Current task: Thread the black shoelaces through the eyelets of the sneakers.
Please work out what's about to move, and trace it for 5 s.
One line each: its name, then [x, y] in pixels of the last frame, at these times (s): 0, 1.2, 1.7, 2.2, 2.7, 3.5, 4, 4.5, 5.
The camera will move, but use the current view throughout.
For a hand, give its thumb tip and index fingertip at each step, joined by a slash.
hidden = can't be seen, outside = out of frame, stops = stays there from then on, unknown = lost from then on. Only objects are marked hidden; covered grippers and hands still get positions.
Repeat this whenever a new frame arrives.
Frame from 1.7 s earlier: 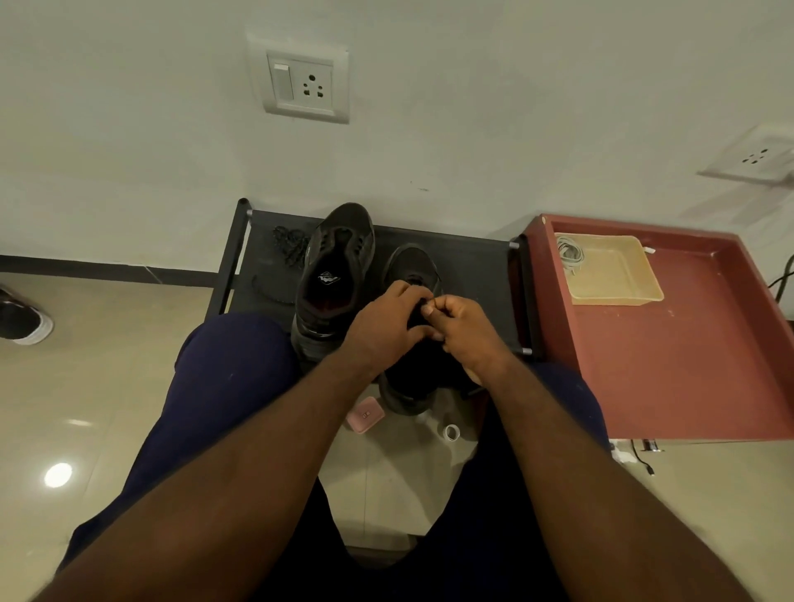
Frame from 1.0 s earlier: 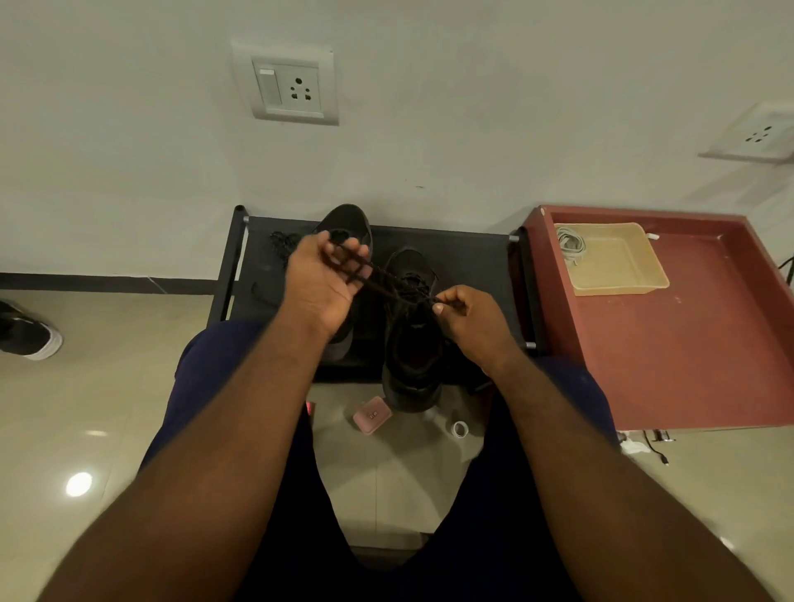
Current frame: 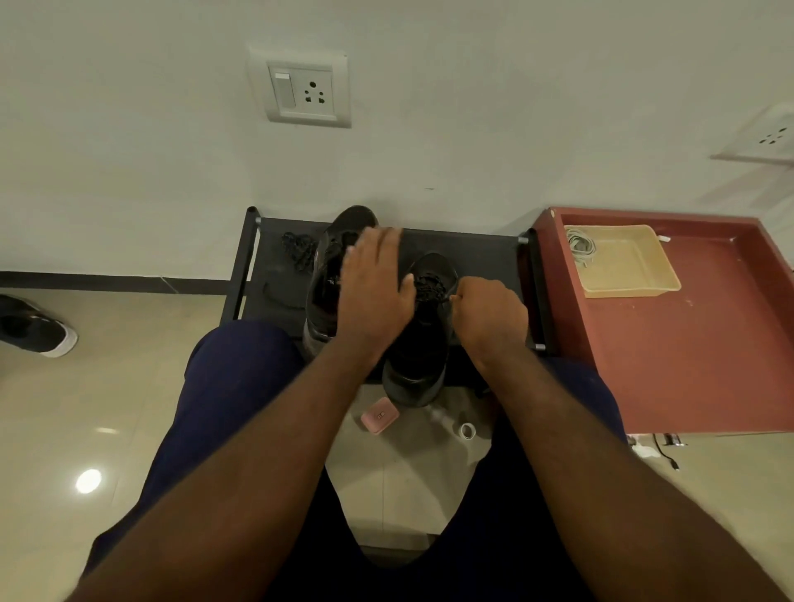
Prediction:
black speckled shoelace: [432, 292] [482, 279] [411, 272] [449, 264] [464, 254] [460, 262] [458, 277] [457, 281] [451, 275]
left hand: [408, 273]/[386, 228] [434, 282]/[433, 263] [408, 265]/[394, 247] [403, 286]/[410, 285] [412, 287]/[420, 285] [434, 290]/[436, 301] [431, 304]/[433, 296] [424, 298]/[433, 284] [425, 294]/[430, 280]
right hand: [458, 292]/[463, 304] [470, 277]/[465, 268] [430, 294]/[415, 283] [442, 280]/[429, 285] [447, 278]/[439, 277] [443, 290]/[432, 283] [445, 292]/[447, 289] [443, 296]/[435, 297] [437, 303]/[430, 300]

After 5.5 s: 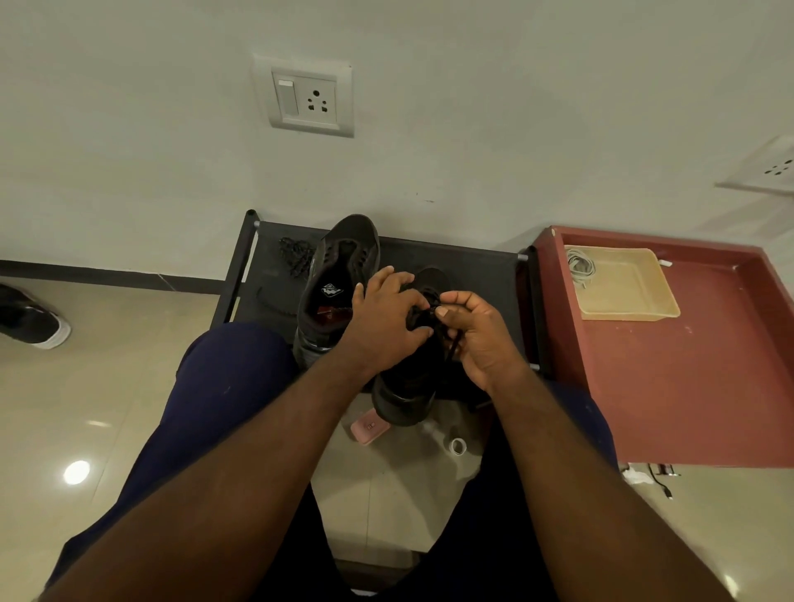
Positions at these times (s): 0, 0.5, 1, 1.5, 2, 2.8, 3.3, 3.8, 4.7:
black sneaker: [414, 350] [414, 350] [414, 350] [414, 350] [455, 320] [481, 311] stops
black speckled shoelace: [433, 310] [421, 298] [420, 312] [490, 290] stops
black speckled shoelace: [295, 256] [295, 256] [295, 256] [295, 256] [295, 256] [295, 256] [295, 256] [284, 249] [427, 220]
left hand: [425, 324]/[424, 304] [405, 277]/[409, 282] [368, 281]/[376, 281] [401, 303]/[388, 286] [438, 353]/[433, 329] [341, 291]/[345, 280] [246, 292]/[255, 278] [250, 248]/[263, 249] [417, 225]/[405, 202]
right hand: [438, 314]/[439, 299] [431, 309]/[435, 294] [453, 322]/[448, 328] [459, 314]/[464, 329] [464, 355]/[468, 343] [364, 280]/[365, 281] [263, 320]/[268, 311] [262, 270]/[265, 268] [431, 247]/[402, 189]

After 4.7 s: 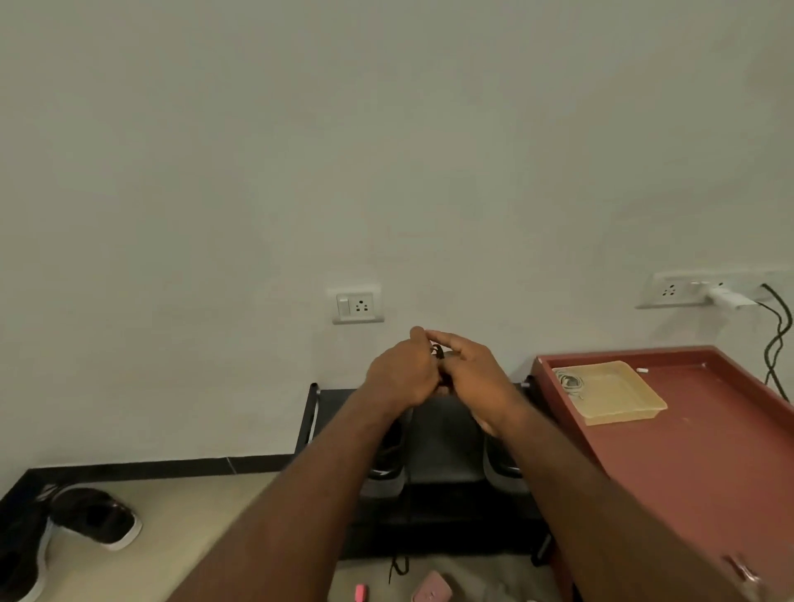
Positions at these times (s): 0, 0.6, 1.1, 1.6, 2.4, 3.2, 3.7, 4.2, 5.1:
black sneaker with white tongue logo: [388, 457] [388, 457] [388, 457] [388, 457] [388, 457] [385, 427] [404, 476] [406, 495] [418, 518]
black speckled shoelace: [439, 355] [451, 361] [439, 396] [480, 372] [438, 429] [442, 434] [438, 419] [434, 413] [427, 414]
left hand: [433, 354]/[424, 345] [427, 358]/[435, 373] [442, 383]/[443, 387] [365, 413]/[366, 433] [381, 426]/[384, 440] [395, 467]/[396, 446] [429, 510]/[428, 503] [400, 428]/[397, 432] [401, 424]/[398, 423]
right hand: [443, 363]/[422, 337] [471, 348]/[468, 348] [443, 360]/[438, 389] [509, 344]/[502, 349] [504, 390]/[496, 388] [484, 445]/[466, 440] [428, 451]/[440, 455] [413, 462]/[418, 453] [418, 423]/[413, 424]

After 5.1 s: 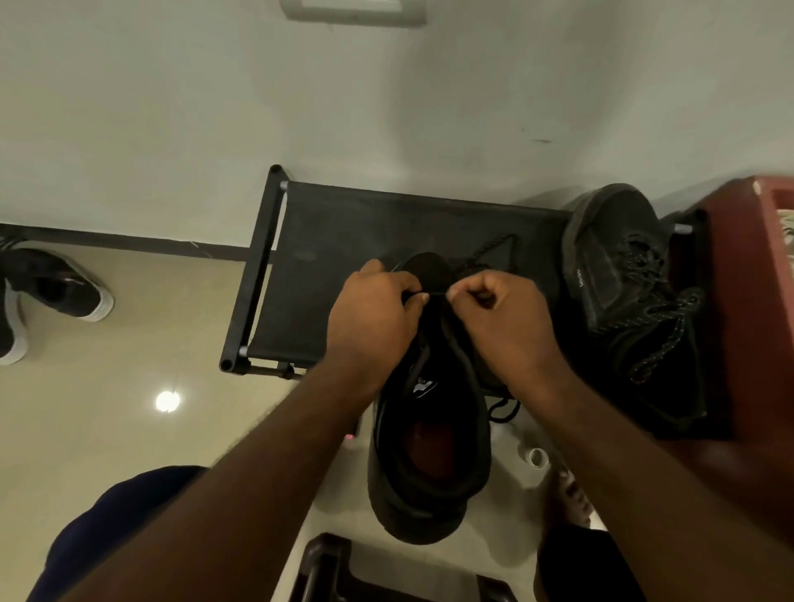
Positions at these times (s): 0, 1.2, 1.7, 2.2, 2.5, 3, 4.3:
black sneaker with white tongue logo: [429, 400] [426, 371] [434, 355] [434, 347] [432, 342] [437, 337] [423, 352]
black speckled shoelace: [478, 267] [485, 260] [489, 255] stops
left hand: [425, 287]/[421, 280] [421, 299]/[421, 296] [415, 304]/[416, 302] [417, 298]/[417, 286] [420, 294]/[423, 288] [418, 301]/[415, 290] [419, 307]/[410, 299]
right hand: [459, 290]/[449, 290] [439, 292]/[437, 296] [441, 289]/[434, 295] [440, 289]/[436, 293] [440, 291]/[434, 296] [438, 285]/[431, 291] [442, 294]/[438, 301]

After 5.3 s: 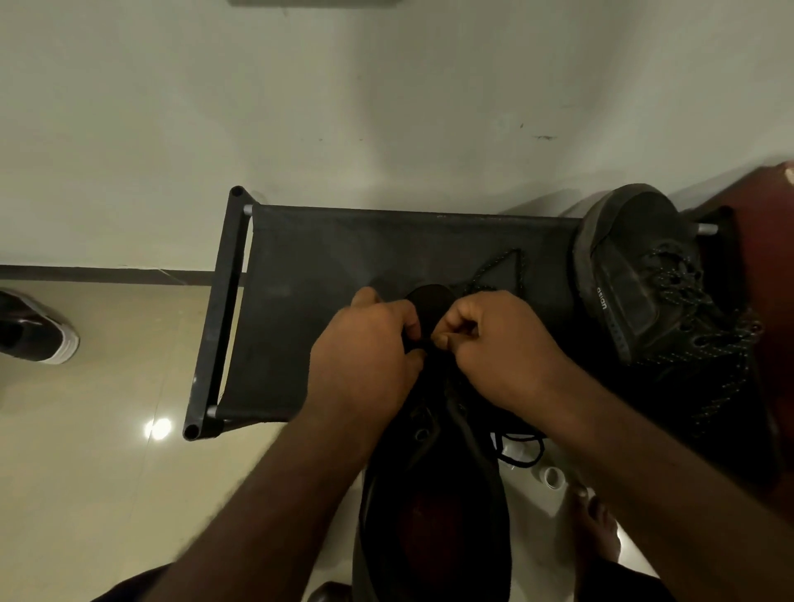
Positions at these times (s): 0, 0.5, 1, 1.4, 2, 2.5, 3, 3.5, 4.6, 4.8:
black speckled shoelace: [494, 273] [499, 271] [497, 277] [480, 275] [479, 279] [469, 289] [378, 302] [360, 294] [370, 322] [308, 279]
left hand: [424, 343]/[419, 326] [415, 336]/[414, 328] [406, 337]/[400, 320] [407, 338]/[398, 323] [391, 284]/[405, 297] [361, 318]/[347, 353] [328, 210]/[367, 237] [273, 175]/[300, 218] [387, 237]/[333, 280] [297, 179]/[234, 243]
right hand: [444, 340]/[432, 348] [434, 330]/[428, 332] [408, 339]/[412, 330] [411, 321]/[405, 325] [382, 368]/[379, 299] [386, 364]/[401, 290] [386, 365]/[401, 294] [387, 364]/[401, 289] [389, 369]/[396, 298] [389, 368]/[404, 290]

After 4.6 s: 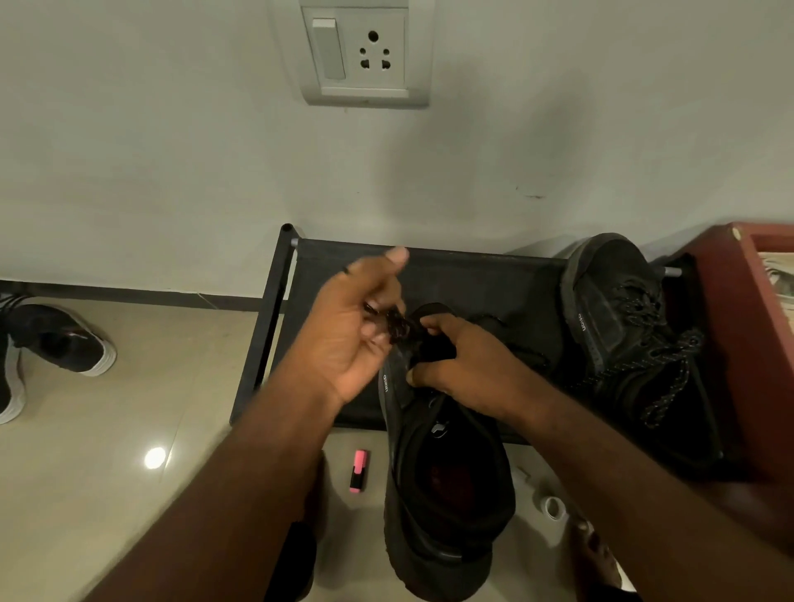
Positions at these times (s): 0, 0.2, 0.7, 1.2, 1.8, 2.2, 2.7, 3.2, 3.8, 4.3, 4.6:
black sneaker with white tongue logo: [445, 447] [444, 447] [446, 447] [445, 447] [449, 445] [445, 446] [443, 424] [440, 405] stops
black speckled shoelace: [397, 326] [368, 285] [434, 341] [458, 340] [495, 265] [447, 314] [450, 323] [447, 300] [471, 306] [539, 350] hidden
left hand: [412, 265]/[372, 294] [369, 225]/[323, 261] [435, 350]/[401, 333] [429, 335]/[403, 330] [426, 333]/[417, 338] [423, 337]/[413, 339] [377, 281]/[399, 301] [444, 329]/[413, 331] [393, 280]/[397, 312] unknown
right hand: [406, 373]/[413, 318] [406, 372]/[419, 311] [500, 325]/[479, 286] [527, 267]/[519, 270] [623, 241]/[627, 218] [441, 341]/[451, 317] [507, 277]/[497, 290] [462, 269]/[457, 281] [543, 264]/[527, 258] [793, 43]/[729, 14] unknown

